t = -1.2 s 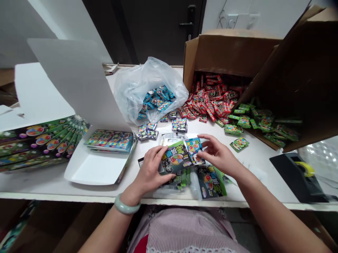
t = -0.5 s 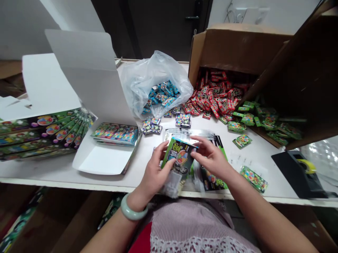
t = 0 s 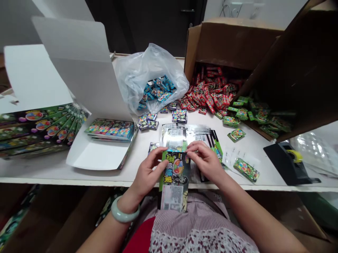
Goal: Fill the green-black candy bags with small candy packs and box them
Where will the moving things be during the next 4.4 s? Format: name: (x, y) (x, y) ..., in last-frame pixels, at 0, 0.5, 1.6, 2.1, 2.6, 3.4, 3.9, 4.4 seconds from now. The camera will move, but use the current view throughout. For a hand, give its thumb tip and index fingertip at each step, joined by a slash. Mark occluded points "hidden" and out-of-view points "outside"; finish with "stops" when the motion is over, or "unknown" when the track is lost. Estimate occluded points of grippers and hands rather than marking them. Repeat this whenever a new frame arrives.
green-black candy bag: (175, 180) (168, 181) (166, 186) hidden hidden (171, 181) (129, 162) (109, 128)
left hand: (166, 160)/(166, 149) (162, 153)/(160, 153) (159, 163)/(159, 159) unknown
right hand: (188, 154)/(187, 154) (174, 154)/(177, 152) (176, 162)/(172, 162) (242, 144)/(239, 142) (253, 150)/(253, 153) (171, 151)/(175, 153) (175, 142)/(172, 143) (173, 153)/(172, 154)

